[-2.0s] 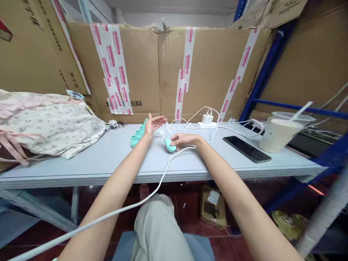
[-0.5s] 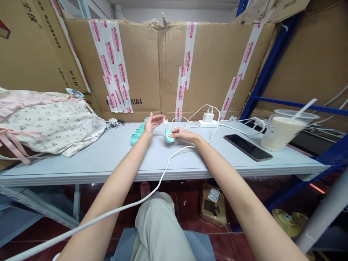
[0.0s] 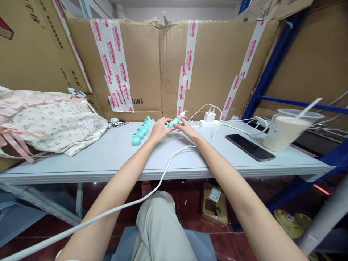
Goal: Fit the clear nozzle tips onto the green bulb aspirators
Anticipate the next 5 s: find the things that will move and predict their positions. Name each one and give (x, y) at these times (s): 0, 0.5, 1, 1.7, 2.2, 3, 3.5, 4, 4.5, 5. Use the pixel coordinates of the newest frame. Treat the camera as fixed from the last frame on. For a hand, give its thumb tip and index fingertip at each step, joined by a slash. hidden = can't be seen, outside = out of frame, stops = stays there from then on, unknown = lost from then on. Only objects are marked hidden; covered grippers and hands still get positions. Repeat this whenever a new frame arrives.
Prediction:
green bulb aspirator with clear nozzle: (175, 121) (148, 99) (128, 119) stops
clear nozzle tip: hidden hidden hidden hidden (172, 128) (147, 109) (147, 111) (146, 111) (165, 119) (166, 126)
left hand: (175, 128)/(173, 121) (152, 108)/(146, 102) (133, 124)/(128, 121) (131, 122)/(123, 114) (138, 107)/(139, 102) (150, 111)/(149, 107) (148, 113)/(149, 108) (148, 114)/(149, 109) (168, 120)/(167, 118) (170, 127)/(168, 126)
right hand: (173, 124)/(175, 121) (175, 119)/(174, 117) (173, 127)/(171, 127) (174, 129)/(171, 130) (172, 128)/(172, 127) (151, 112)/(152, 113) (163, 125)/(163, 123) (161, 125)/(160, 125) (171, 114)/(172, 113) (168, 125)/(170, 124)

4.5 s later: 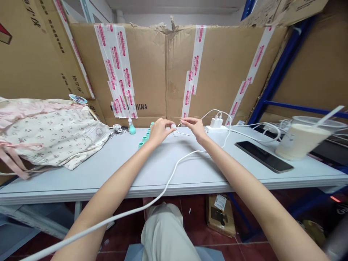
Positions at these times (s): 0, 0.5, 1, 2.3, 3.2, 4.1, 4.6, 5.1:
clear nozzle tip: (173, 127) (175, 135) (174, 135) (175, 134) stops
left hand: (176, 129)/(174, 126) (179, 136)/(176, 134) (176, 134)/(175, 133) (173, 136)/(177, 130) (176, 133)/(177, 127) stops
right hand: (180, 122)/(180, 120) (177, 134)/(179, 133) (178, 134)/(177, 131) (178, 135)/(175, 134) (180, 133)/(176, 130) stops

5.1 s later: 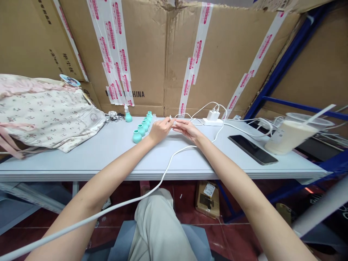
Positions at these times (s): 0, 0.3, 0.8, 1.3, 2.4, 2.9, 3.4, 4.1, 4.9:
left hand: (172, 123)/(174, 120) (174, 123)/(175, 119) (173, 121)/(174, 116) (172, 121)/(171, 116) (171, 122)/(173, 117) (170, 123)/(175, 120) (171, 120)/(172, 114) (163, 113)/(163, 110) (142, 104)/(148, 108)
right hand: (175, 124)/(173, 121) (177, 123)/(175, 120) (175, 120)/(174, 118) (174, 120)/(174, 119) (175, 122)/(170, 120) (176, 124)/(172, 123) (179, 114)/(170, 117) (180, 123)/(181, 123) (165, 128)/(163, 124)

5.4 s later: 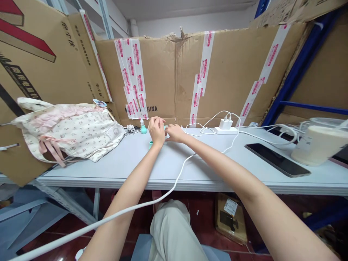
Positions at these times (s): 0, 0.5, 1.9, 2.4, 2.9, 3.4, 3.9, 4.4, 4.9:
clear nozzle tip: hidden (171, 122) (165, 116) (183, 131) (182, 136) stops
left hand: (161, 120)/(165, 122) (176, 126)/(172, 119) (163, 117)/(167, 120) (183, 134)/(181, 134) (186, 137)/(186, 135) (185, 140)/(188, 137) (184, 133)/(188, 136) (185, 133)/(188, 136) (182, 132)/(185, 135)
right hand: (166, 140)/(165, 137) (172, 119)/(173, 118) (171, 131)/(171, 131) (186, 130)/(185, 128) (184, 133)/(181, 132) (183, 137)/(182, 135) (182, 136)/(183, 136) (182, 135)/(183, 134) (185, 134)/(184, 132)

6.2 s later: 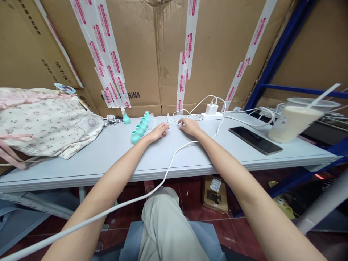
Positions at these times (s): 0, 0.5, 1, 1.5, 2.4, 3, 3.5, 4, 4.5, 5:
green aspirator bulb: (135, 138) (135, 138) (135, 138) (135, 138) (135, 138) (135, 138) (135, 138) (147, 139) (166, 124) (165, 124)
clear nozzle tip: (166, 128) (167, 125) (169, 122) (169, 122) (170, 124) (171, 124) (175, 123) (172, 120) (177, 117) (172, 122)
right hand: (180, 127)/(178, 123) (173, 122)/(173, 119) (171, 118)/(173, 116) (171, 119)/(176, 120) (170, 122)/(174, 124) (172, 125)/(174, 125) (172, 123)/(176, 122) (172, 120)/(175, 119) (178, 114)/(177, 115) (173, 123)/(172, 122)

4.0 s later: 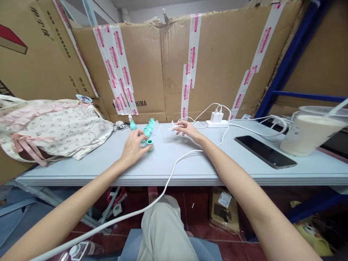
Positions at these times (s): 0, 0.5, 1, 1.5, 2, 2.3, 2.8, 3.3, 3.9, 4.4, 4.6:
green aspirator bulb: (148, 145) (168, 131) (167, 131) (168, 136) (168, 136) (169, 136) (167, 127) (170, 133) (172, 137) stops
clear nozzle tip: (174, 128) (179, 124) (175, 130) (174, 134) (174, 135) (174, 135) (167, 115) (161, 125) (161, 132) stops
left hand: (152, 143)/(148, 141) (174, 130)/(173, 129) (174, 132)/(173, 132) (174, 136)/(171, 136) (175, 138)/(173, 135) (175, 138)/(173, 125) (170, 124)/(167, 120) (150, 114)/(160, 113) (141, 110)/(159, 116) (144, 111)/(159, 119) (145, 111)/(159, 120)
right hand: (174, 128)/(177, 126) (180, 122)/(179, 122) (175, 130)/(175, 130) (178, 136)/(177, 138) (175, 137)/(174, 135) (176, 135)/(173, 132) (168, 132)/(168, 122) (169, 135)/(170, 135) (171, 139)/(174, 140) stops

